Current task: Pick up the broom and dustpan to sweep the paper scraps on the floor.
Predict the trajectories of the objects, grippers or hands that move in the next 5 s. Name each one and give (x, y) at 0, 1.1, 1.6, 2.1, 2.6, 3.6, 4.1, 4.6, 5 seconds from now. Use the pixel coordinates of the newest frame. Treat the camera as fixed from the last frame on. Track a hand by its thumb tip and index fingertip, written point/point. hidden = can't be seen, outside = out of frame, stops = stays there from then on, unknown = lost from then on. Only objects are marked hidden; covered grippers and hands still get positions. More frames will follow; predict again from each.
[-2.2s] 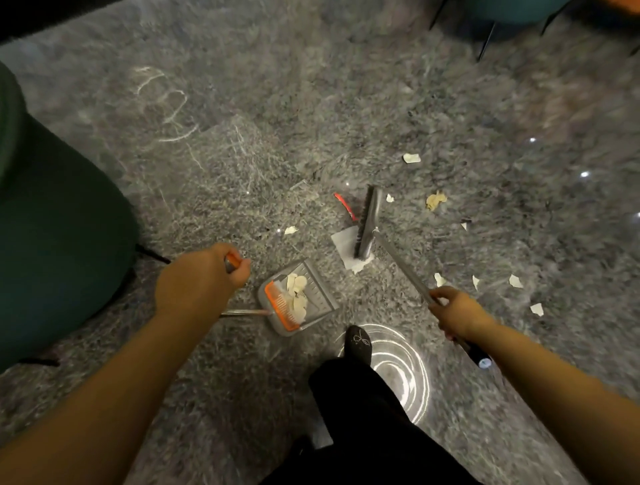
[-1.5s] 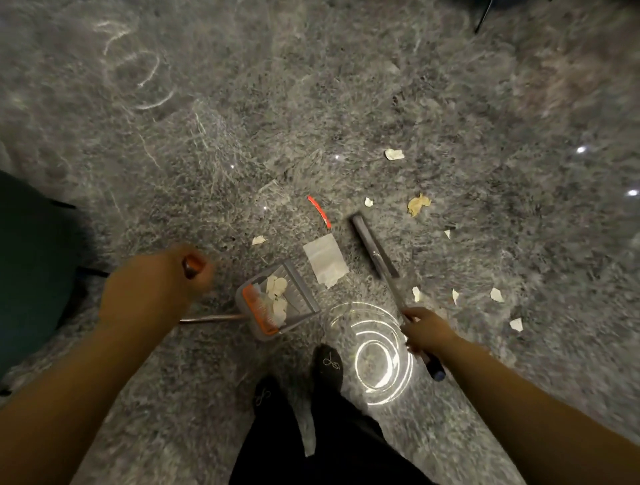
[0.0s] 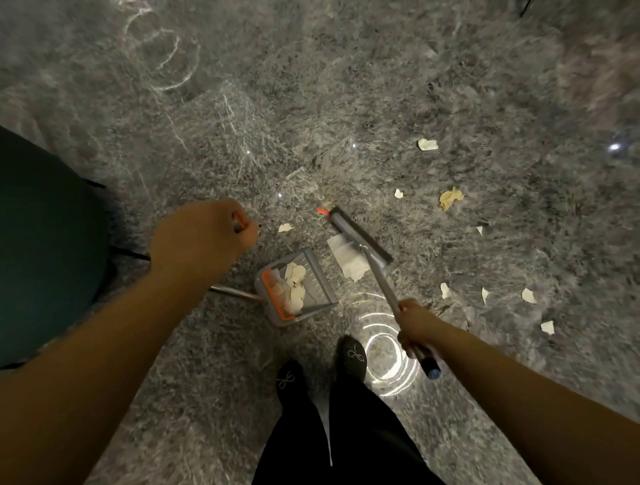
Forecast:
grey broom with metal handle: (380, 278) (330, 307) (296, 295) (241, 320) (255, 255) (239, 235) (224, 292) (338, 283) (494, 248)
grey and orange long-handled dustpan: (295, 287) (272, 311) (199, 282) (167, 277) (161, 276) (159, 255) (147, 298) (250, 254) (407, 208)
white paper sheet: (348, 258) (304, 278) (276, 261) (260, 248) (238, 264) (224, 282) (221, 290) (284, 245) (362, 227)
red wrapper strip: (324, 212) (271, 247) hidden hidden hidden (249, 254) (272, 248) (298, 240) (375, 225)
small white paper scrap: (285, 228) (271, 232) hidden hidden hidden hidden hidden hidden hidden
left hand: (257, 218)/(243, 229) (203, 251)/(190, 263) (105, 270)/(100, 276) (92, 255)/(89, 271) (56, 253)/(51, 263) (66, 219)/(55, 229) (45, 258)/(39, 268) (151, 213)/(143, 225) (346, 149)/(328, 156)
right hand: (405, 317)/(398, 312) (366, 347)/(357, 337) (329, 326)/(320, 319) (285, 348)/(275, 339) (295, 283)/(287, 274) (277, 246)/(272, 253) (268, 306)/(255, 306) (371, 328)/(359, 324) (518, 288)/(509, 281)

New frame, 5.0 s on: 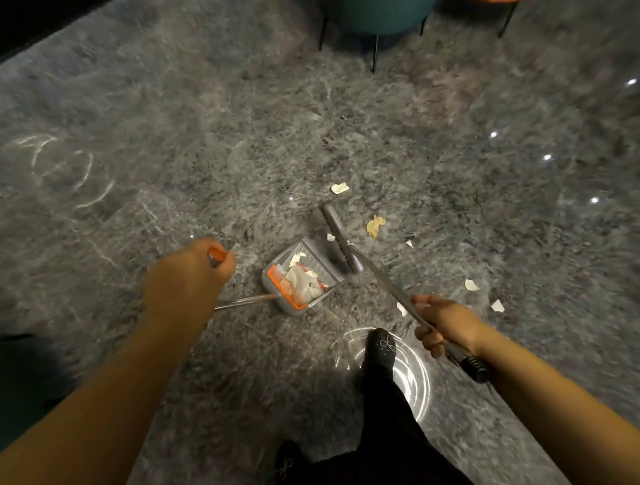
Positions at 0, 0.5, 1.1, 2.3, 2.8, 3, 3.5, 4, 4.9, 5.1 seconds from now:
grey broom with metal handle: (385, 280) (446, 188) (408, 199) (431, 234) (482, 250) (520, 259) (615, 289) (611, 300) (492, 327) (521, 340)
grey and orange long-handled dustpan: (301, 277) (346, 203) (347, 189) (333, 205) (410, 228) (448, 235) (514, 253) (529, 250) (481, 273) (488, 286)
white paper sheet: (302, 284) (348, 206) (346, 191) (330, 209) (408, 231) (446, 238) (512, 255) (527, 253) (476, 273) (482, 285)
red wrapper strip: (314, 277) (357, 204) (355, 189) (339, 204) (418, 224) (457, 231) (522, 249) (536, 247) hidden hidden
crumpled yellow paper scrap: (375, 226) (375, 226) (357, 241) (318, 272) (369, 296) (387, 299) (411, 307) (412, 307) (392, 308) (402, 309)
tiny triangular paper scrap: (410, 243) (410, 243) (400, 239) (368, 231) (368, 231) (368, 231) hidden hidden hidden hidden
left hand: (230, 250)/(220, 259) (306, 152)/(292, 158) (301, 135)/(288, 138) (301, 153)/(296, 149) (395, 182)/(385, 183) (438, 187)/(430, 186) (512, 196)/(499, 193) (512, 191)/(505, 191) (499, 206)/(485, 203) (498, 214)/(485, 211)
right hand: (415, 307)/(406, 303) (465, 204)/(462, 200) (429, 211)/(420, 214) (449, 257)/(442, 252) (504, 276)/(496, 269) (542, 288)/(536, 281) (639, 322)/(627, 311) (627, 317)/(616, 325) (506, 361)/(496, 352) (533, 382)/(530, 370)

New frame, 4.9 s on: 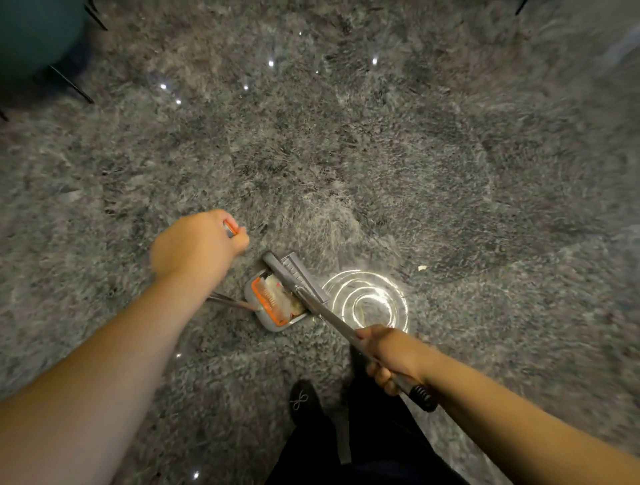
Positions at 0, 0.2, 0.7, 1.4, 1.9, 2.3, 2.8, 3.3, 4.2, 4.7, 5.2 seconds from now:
grey broom with metal handle: (335, 320) (357, 317) (484, 295) (506, 277) (452, 277) (352, 243) (223, 210) (147, 155) (101, 197) (107, 217) (81, 241)
grey and orange long-handled dustpan: (283, 295) (296, 304) (411, 286) (462, 264) (421, 258) (294, 248) (134, 255) (71, 231) (45, 221) (41, 244) outside
white paper sheet: (279, 299) (289, 309) (402, 290) (453, 267) (418, 262) (292, 254) (134, 263) (72, 236) (47, 227) (42, 247) (1, 310)
crumpled yellow paper scrap: (297, 305) (310, 307) (430, 290) (480, 269) (438, 262) (314, 245) (158, 243) (85, 215) (59, 209) (57, 229) (16, 281)
large white paper scrap: (165, 243) (165, 243) (165, 243) (165, 243) (165, 243) (165, 243) (165, 243) (165, 243) (169, 278) hidden hidden
left hand: (241, 225)/(228, 231) (244, 236)/(230, 245) (377, 226)/(363, 231) (449, 196)/(433, 200) (368, 202)/(354, 215) (211, 217)/(200, 230) (27, 259)/(27, 279) outside outside outside outside
right hand: (364, 342)/(352, 339) (390, 344)/(379, 340) (512, 323)/(500, 314) (532, 302)/(515, 300) (484, 295)/(470, 294) (391, 254)/(374, 251) (257, 211)/(245, 214) (167, 143)/(162, 151) (138, 184)/(135, 198) (130, 194)/(134, 210) (113, 223)/(100, 237)

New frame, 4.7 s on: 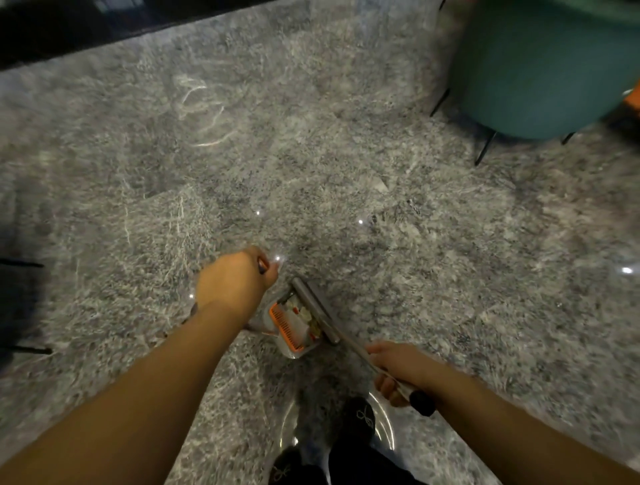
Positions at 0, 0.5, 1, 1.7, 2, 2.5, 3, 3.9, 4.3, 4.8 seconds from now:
grey broom with metal handle: (345, 338) (301, 377) (355, 464) outside outside outside hidden hidden hidden hidden
grey and orange long-handled dustpan: (297, 322) (218, 365) (282, 428) outside outside outside hidden hidden hidden hidden
white paper sheet: (294, 325) (214, 372) (274, 431) outside outside outside hidden hidden hidden hidden
crumpled yellow paper scrap: (315, 329) (242, 372) outside outside outside outside hidden hidden hidden hidden
left hand: (276, 260)/(261, 268) (165, 306)/(150, 320) (246, 350)/(230, 355) outside outside outside unknown
right hand: (375, 361)/(359, 360) (328, 401)/(308, 402) outside outside outside outside unknown

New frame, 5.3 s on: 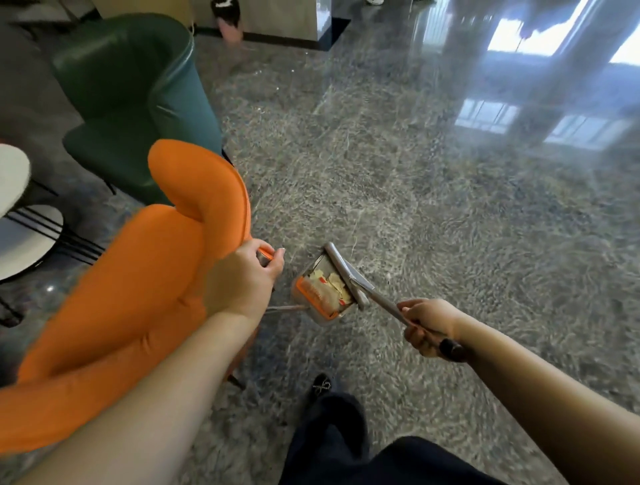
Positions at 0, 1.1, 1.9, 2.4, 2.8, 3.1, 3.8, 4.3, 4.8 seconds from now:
grey broom with metal handle: (378, 298) (337, 100) (294, 43) (282, 7) outside outside outside outside outside
grey and orange long-handled dustpan: (325, 288) (308, 84) (267, 24) outside outside outside outside outside outside
white paper sheet: (322, 292) (306, 86) (266, 26) outside outside outside outside outside outside
crumpled yellow paper scrap: (343, 292) hidden hidden hidden hidden hidden hidden hidden outside
left hand: (280, 249)/(272, 257) (275, 56)/(268, 65) (244, 4)/(239, 13) outside outside outside outside outside outside
right hand: (411, 315)/(394, 306) (353, 102)/(345, 101) (305, 43)/(297, 43) (293, 6)/(286, 6) outside outside outside outside outside

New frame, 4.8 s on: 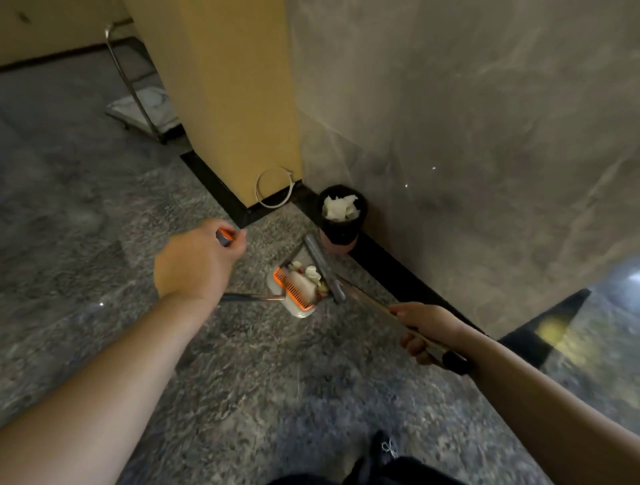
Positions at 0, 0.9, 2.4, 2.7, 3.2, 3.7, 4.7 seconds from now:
grey broom with metal handle: (372, 304) (391, 153) (449, 129) (451, 128) (452, 130) (453, 125) (459, 120)
grey and orange long-handled dustpan: (301, 281) (346, 116) (431, 98) (435, 100) (434, 96) (430, 91) (428, 91)
white paper sheet: (301, 286) (342, 125) (419, 109) (423, 112) (423, 108) (422, 105) (438, 115)
crumpled yellow paper scrap: (321, 287) (360, 122) (443, 105) (447, 108) (446, 107) hidden hidden
left hand: (245, 226)/(235, 237) (315, 69)/(301, 70) (421, 76)/(409, 73) (429, 78)/(415, 74) (429, 67)/(416, 61) (429, 62)/(415, 55) (428, 67)/(415, 61)
right hand: (400, 314)/(385, 309) (412, 159)/(402, 158) (459, 133)/(456, 138) (460, 133)/(461, 135) (462, 136)/(461, 136) (461, 133)/(465, 130) (464, 125)/(470, 123)

